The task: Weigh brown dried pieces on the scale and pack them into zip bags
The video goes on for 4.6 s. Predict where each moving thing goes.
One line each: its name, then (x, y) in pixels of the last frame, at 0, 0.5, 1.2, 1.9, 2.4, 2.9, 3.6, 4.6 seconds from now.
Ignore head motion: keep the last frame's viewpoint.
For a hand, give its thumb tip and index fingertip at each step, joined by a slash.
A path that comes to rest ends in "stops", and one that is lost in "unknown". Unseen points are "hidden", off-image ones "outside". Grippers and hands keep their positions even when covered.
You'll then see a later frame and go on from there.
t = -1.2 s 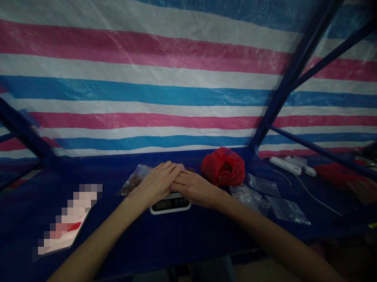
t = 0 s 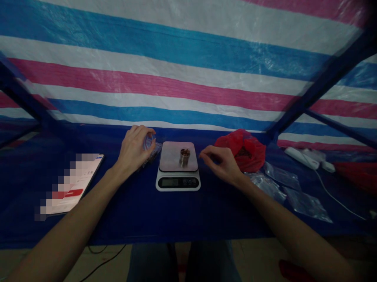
small clear plastic cup: (185, 156) (185, 156) (185, 156) (206, 151) (205, 153) (205, 153) (189, 148) (179, 152)
left hand: (154, 140)/(155, 135) (155, 142)/(158, 137) (158, 144)/(161, 138) (158, 145)/(162, 139) (157, 144)/(160, 138) (157, 143)/(160, 138) (155, 146)/(157, 141) (156, 145)/(157, 140)
right hand: (201, 155)/(202, 163) (197, 174)/(212, 183) (190, 162)/(193, 137) (207, 152)/(200, 143) (204, 178)/(195, 187) (204, 168)/(194, 175) (185, 154)/(179, 130) (241, 151)/(231, 148)

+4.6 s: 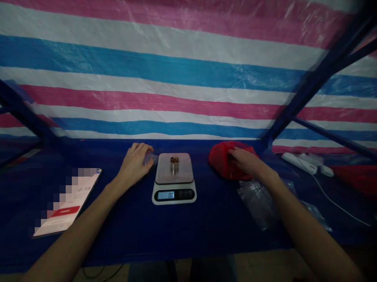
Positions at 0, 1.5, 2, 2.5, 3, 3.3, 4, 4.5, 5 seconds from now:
small clear plastic cup: (174, 164) (174, 164) (174, 164) (174, 164) (176, 163) (168, 163) (150, 157) hidden hidden
clear zip bag: (149, 157) (153, 160) (153, 161) (155, 161) (155, 161) (160, 166) (152, 160) (149, 164) (177, 169)
left hand: (152, 157)/(153, 152) (155, 161)/(158, 155) (156, 160)/(158, 155) (157, 164)/(159, 156) (160, 161)/(162, 154) (160, 161)/(161, 158) (157, 160)/(157, 152) (153, 149)/(152, 149) (179, 149)/(175, 152)
right hand: (236, 160)/(226, 156) (176, 158)/(172, 160) (171, 161)/(166, 160) (178, 160)/(180, 144) (173, 169)/(173, 158) (163, 170)/(171, 156) (153, 157)/(142, 159) (197, 163)/(198, 165) (179, 149)/(182, 159)

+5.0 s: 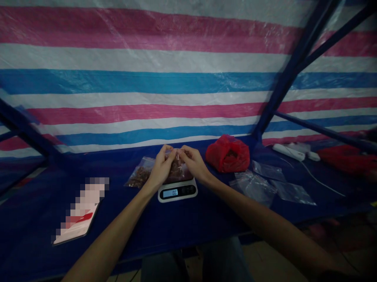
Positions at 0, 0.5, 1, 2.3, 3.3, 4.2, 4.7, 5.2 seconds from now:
clear zip bag: (177, 167) (178, 164) (183, 170) (152, 164) (154, 166) (149, 168) stops
empty clear zip bag: (257, 189) (257, 189) (257, 189) (237, 191) stops
left hand: (178, 149)/(174, 152) (172, 151)/(174, 155) (181, 157)/(181, 160) (146, 156)/(148, 150) (154, 160)/(159, 161) (146, 159)/(152, 162) (142, 158)/(148, 162) (147, 153)/(152, 157)
right hand: (177, 148)/(181, 157) (184, 152)/(185, 157) (180, 156)/(183, 163) (241, 191)/(234, 178) (224, 152)/(220, 148) (226, 135)/(221, 137) (198, 162)/(195, 163) (227, 152)/(222, 153)

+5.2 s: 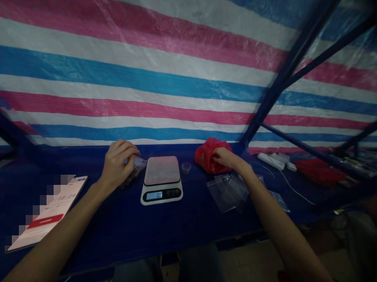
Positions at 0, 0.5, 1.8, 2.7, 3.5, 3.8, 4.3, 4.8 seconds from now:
red plastic bag: (211, 156) (213, 155) (213, 155) (212, 154) (215, 159) (218, 168) (219, 171) (219, 171)
left hand: (134, 152)/(139, 157) (137, 157)/(140, 161) (130, 155)/(135, 160) (131, 156)/(136, 163) (128, 155)/(133, 161) (128, 156)/(132, 162) (120, 154)/(125, 159) (118, 155)/(125, 158)
right hand: (216, 158)/(211, 159) (220, 159)/(219, 159) (221, 159)/(217, 161) (206, 155)/(213, 164) (204, 161)/(202, 157) (205, 160)/(202, 158) (208, 157)/(204, 158) (209, 157)/(206, 157)

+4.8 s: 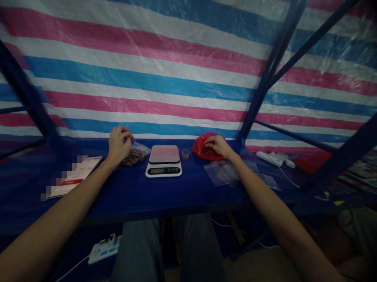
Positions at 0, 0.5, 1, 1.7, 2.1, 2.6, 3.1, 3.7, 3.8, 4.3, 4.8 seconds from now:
left hand: (128, 138)/(133, 142) (131, 139)/(136, 142) (132, 139)/(138, 143) (134, 139)/(139, 143) stops
right hand: (205, 146)/(203, 146) (187, 146)/(183, 148) (184, 151)/(179, 151) (183, 149)/(178, 147) (181, 145)/(181, 145) (181, 146)/(181, 145) (183, 146)/(182, 147) (204, 154)/(202, 151) (202, 153)/(199, 151) (207, 143)/(204, 142) (191, 150)/(186, 151)

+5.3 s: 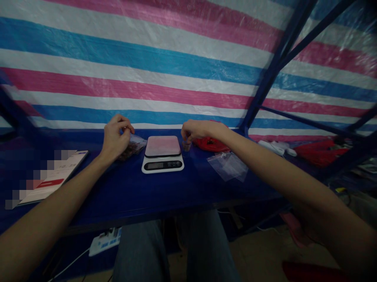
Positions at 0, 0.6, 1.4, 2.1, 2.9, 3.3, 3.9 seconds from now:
right hand: (190, 142)/(186, 143) (191, 137)/(187, 139) (194, 146)/(193, 149) (193, 135)/(192, 135) (192, 142)/(191, 144) (190, 136)/(186, 134) (183, 146)/(181, 146)

